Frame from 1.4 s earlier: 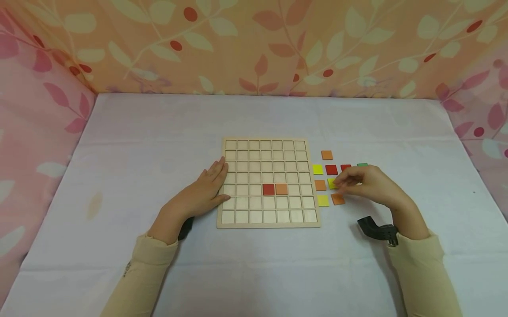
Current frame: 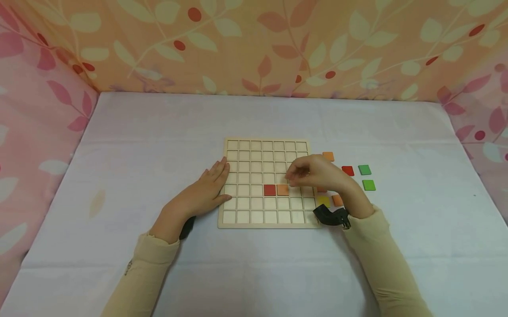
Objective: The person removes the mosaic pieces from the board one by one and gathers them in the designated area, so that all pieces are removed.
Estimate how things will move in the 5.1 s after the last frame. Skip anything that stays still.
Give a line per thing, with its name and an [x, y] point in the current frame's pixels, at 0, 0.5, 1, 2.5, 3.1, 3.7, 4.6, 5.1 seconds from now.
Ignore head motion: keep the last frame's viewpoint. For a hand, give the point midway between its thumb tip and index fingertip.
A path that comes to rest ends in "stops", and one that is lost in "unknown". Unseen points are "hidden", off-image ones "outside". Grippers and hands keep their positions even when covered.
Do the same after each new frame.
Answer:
red square mosaic tile: [270, 190] [270, 190] [270, 190] [270, 189] [270, 190] [271, 190] [281, 190] [291, 191]
right hand: [288, 184] [272, 187] [271, 189] [270, 189] [271, 189] [273, 189] [284, 187] [296, 188]

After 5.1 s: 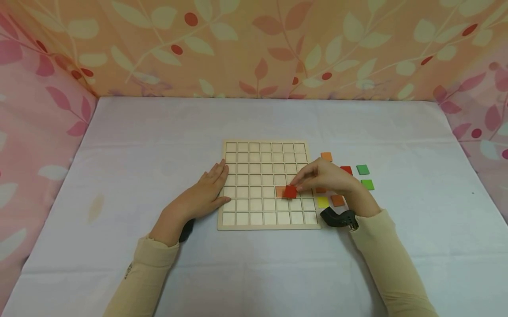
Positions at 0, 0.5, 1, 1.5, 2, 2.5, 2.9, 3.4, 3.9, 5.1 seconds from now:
red square mosaic tile: [290, 192] [302, 192] [314, 194] [325, 196] [337, 199] [351, 199] [357, 201] [355, 202] stops
right hand: [294, 189] [306, 190] [319, 191] [330, 193] [343, 196] [357, 196] [363, 198] [359, 199] [360, 198] [332, 190]

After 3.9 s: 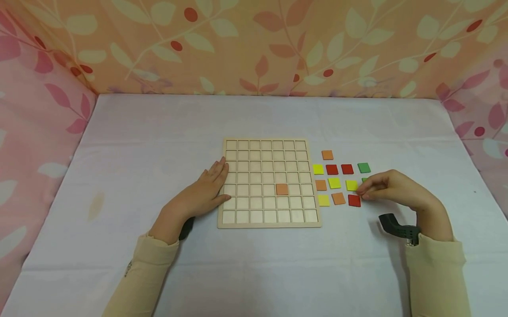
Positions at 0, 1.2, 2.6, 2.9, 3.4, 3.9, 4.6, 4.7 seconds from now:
right hand: [361, 197] [333, 189] [285, 187] stops

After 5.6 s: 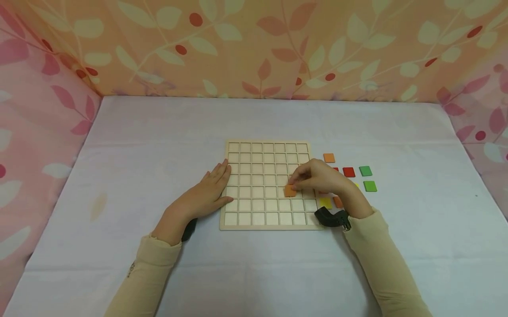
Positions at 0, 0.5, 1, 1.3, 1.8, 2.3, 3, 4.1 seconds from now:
orange square mosaic tile: [290, 191] [291, 190] [301, 190] [307, 191] [317, 191] [323, 192] [338, 196] hidden
right hand: [290, 188] [293, 187] [303, 188] [309, 189] [317, 190] [326, 191] [340, 194] unknown

